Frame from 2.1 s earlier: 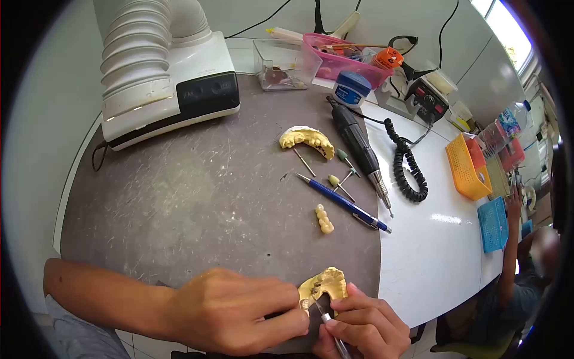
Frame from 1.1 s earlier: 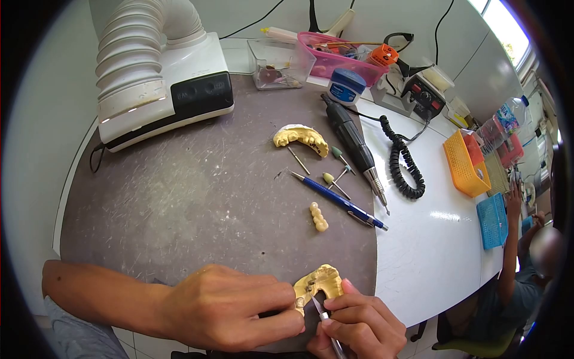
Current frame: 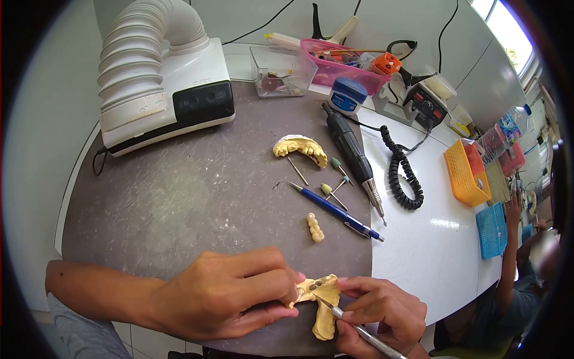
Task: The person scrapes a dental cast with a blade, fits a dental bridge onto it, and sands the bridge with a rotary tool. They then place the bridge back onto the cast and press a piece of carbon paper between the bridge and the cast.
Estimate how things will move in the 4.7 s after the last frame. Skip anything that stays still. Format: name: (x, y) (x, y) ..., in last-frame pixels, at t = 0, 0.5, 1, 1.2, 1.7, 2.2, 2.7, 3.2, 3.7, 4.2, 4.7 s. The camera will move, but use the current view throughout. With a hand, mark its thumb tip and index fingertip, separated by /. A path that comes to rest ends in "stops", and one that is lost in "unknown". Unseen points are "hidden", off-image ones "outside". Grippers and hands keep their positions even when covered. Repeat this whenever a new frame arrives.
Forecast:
left hand: (289, 315)/(287, 300) (290, 317)/(286, 304) (289, 311)/(288, 299) (290, 313)/(286, 300) (288, 310)/(289, 295) (289, 303)/(285, 289) (289, 300)/(283, 287) (287, 300)/(282, 287) (286, 300)/(284, 287) (290, 320)/(282, 307) (290, 321)/(283, 309)
right hand: (337, 318)/(350, 318) (334, 319)/(348, 317) (329, 335)/(340, 306) (333, 316)/(350, 317) (334, 317)/(352, 315) (337, 311)/(356, 310) (337, 312)/(354, 311) (339, 314)/(356, 314) (334, 315)/(354, 314) stops

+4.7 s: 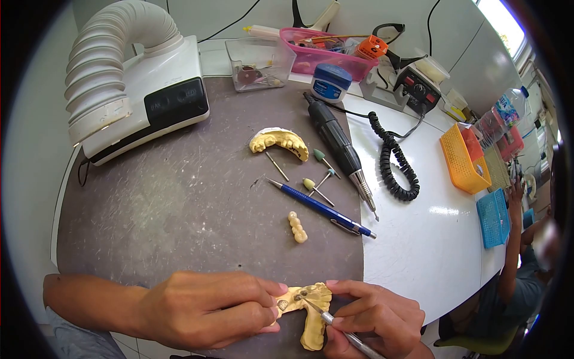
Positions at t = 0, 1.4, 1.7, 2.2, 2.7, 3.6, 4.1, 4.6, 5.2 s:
metal scalpel blade: (344, 332) (349, 329) (349, 329) (342, 328) (342, 329) (343, 328) (346, 328) (349, 326) (371, 345)
left hand: (275, 329)/(264, 317) (276, 325)/(265, 313) (273, 325)/(263, 310) (269, 316)/(262, 302) (270, 318)/(262, 303) (268, 314)/(263, 298) (269, 312)/(265, 297) unknown
right hand: (321, 325)/(341, 326) (331, 321)/(348, 326) (335, 324)/(349, 321) (322, 326)/(339, 322) (321, 324)/(336, 322) (319, 325)/(341, 322) (327, 317)/(344, 322) (328, 315)/(343, 319) (356, 354)/(374, 342)

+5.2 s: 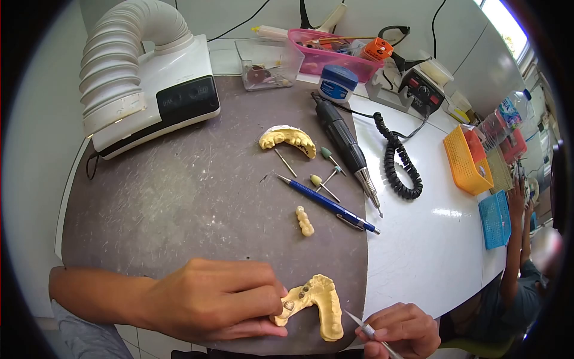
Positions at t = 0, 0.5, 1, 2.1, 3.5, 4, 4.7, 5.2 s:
yellow dental cast with dark prepared teeth: (316, 293) (323, 302) (322, 295) (322, 292) (321, 293) (321, 293) (321, 293) (328, 295)
metal scalpel blade: (375, 337) outside (336, 345) (334, 342) (333, 339) (332, 339) (342, 336) (335, 346)
left hand: (278, 330)/(270, 312) (290, 347)/(353, 282) (291, 346)/(341, 278) (303, 345)/(337, 257) (301, 344)/(338, 257) (300, 344)/(338, 256) (298, 341)/(339, 260) (293, 335)/(349, 271)
right hand: (360, 346)/(378, 334) outside/(348, 357) (320, 348)/(343, 345) (320, 345)/(345, 342) (320, 343)/(343, 341) (318, 343)/(338, 339) (327, 341)/(346, 340) (326, 350)/(348, 348)

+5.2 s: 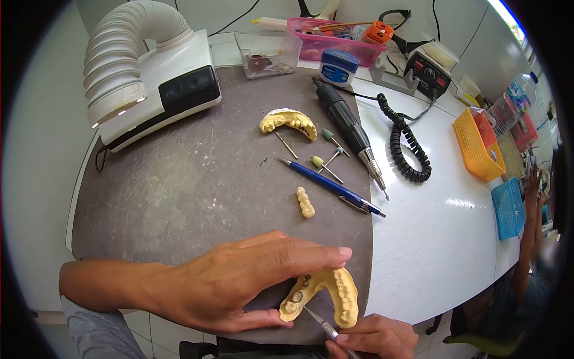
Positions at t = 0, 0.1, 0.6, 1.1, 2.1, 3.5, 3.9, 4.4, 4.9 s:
yellow dental cast with dark prepared teeth: (326, 279) (326, 277) (291, 239) (272, 271) (258, 295) (260, 292) (265, 283) (270, 245) (240, 165)
metal scalpel blade: (334, 336) (334, 334) (349, 332) (335, 305) (310, 336) (325, 331) (455, 308) (387, 145) (381, 156)
left hand: (291, 322)/(346, 253) (291, 321)/(348, 253) (292, 298)/(310, 213) (285, 313)/(299, 247) (275, 329)/(297, 248) (276, 320)/(304, 256) (269, 309)/(312, 243) (277, 289)/(274, 185) (227, 175)/(247, 151)
right hand: (324, 340)/(347, 339) (324, 340)/(347, 339) (339, 350)/(360, 335) (298, 310)/(309, 301) (290, 327)/(305, 325) (306, 323)/(323, 319) (430, 314)/(434, 292) (405, 187)/(409, 165) (347, 170)/(354, 154)

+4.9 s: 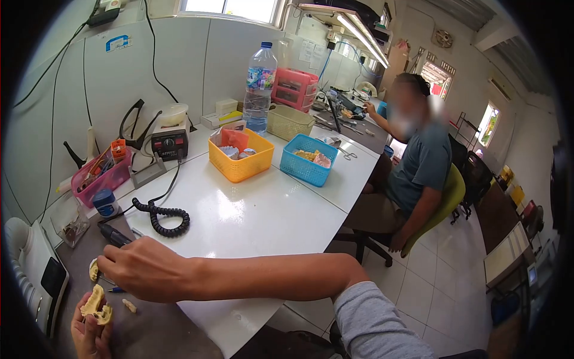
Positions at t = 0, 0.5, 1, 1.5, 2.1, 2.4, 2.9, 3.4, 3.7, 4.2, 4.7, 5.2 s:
yellow dental cast with dark prepared teeth: (94, 307) (82, 293) (73, 294) (81, 307) (78, 312) (78, 306) (86, 307) (78, 302) (84, 309) (80, 296) (82, 289) (82, 291)
tooth-colored dental bridge: (129, 306) (129, 306) (129, 306) (129, 306) (129, 306) (129, 305) (126, 305) (119, 304) (126, 314) (123, 308) (123, 304) (130, 318)
left hand: (91, 316)/(94, 297) (80, 298)/(76, 278) (70, 301)/(66, 279) (91, 321)/(75, 303) (90, 335)/(78, 312) (89, 331)/(72, 307) (91, 330)/(82, 313) (84, 326)/(76, 317) (88, 329)/(78, 315) (79, 307)/(67, 279) (80, 297)/(73, 273) (81, 299)/(76, 273)
right hand: (126, 277)/(119, 267) (125, 301)/(129, 289) (139, 304)/(135, 293) (134, 281)/(128, 278) (125, 305)/(126, 294) (131, 315)/(130, 299) (132, 309)/(129, 300) (130, 313)/(124, 302) (136, 319)/(134, 309) (126, 309)/(117, 288) (122, 305)/(126, 298) (137, 319)/(128, 315)

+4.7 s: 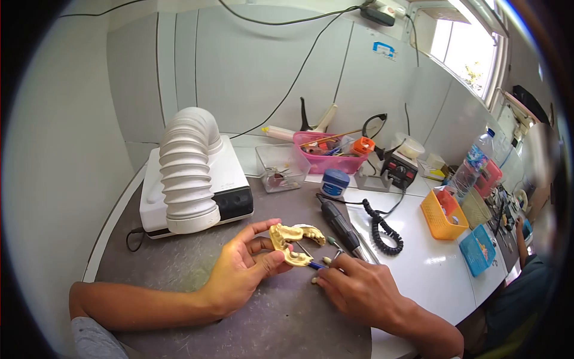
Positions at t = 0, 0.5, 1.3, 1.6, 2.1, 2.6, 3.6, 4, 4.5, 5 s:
yellow dental cast with dark prepared teeth: (284, 243) (285, 246) (289, 250) (290, 251) (300, 263) (303, 268) stops
tooth-colored dental bridge: (316, 281) (315, 296) (317, 305) (311, 300) (329, 267) (319, 272) (317, 276) (315, 275) stops
left hand: (282, 252)/(277, 221) (283, 254)/(282, 223) (287, 257)/(287, 227) (288, 259)/(288, 229) (298, 274)/(299, 238) (301, 281)/(303, 242) unknown
right hand: (323, 284)/(330, 280) (329, 303)/(326, 296) (327, 307)/(318, 298) (323, 305)/(315, 296) (327, 272)/(326, 265) (317, 276)/(316, 261) (314, 281)/(314, 266) (313, 282)/(311, 267) (311, 284)/(311, 269) (317, 279)/(313, 268)

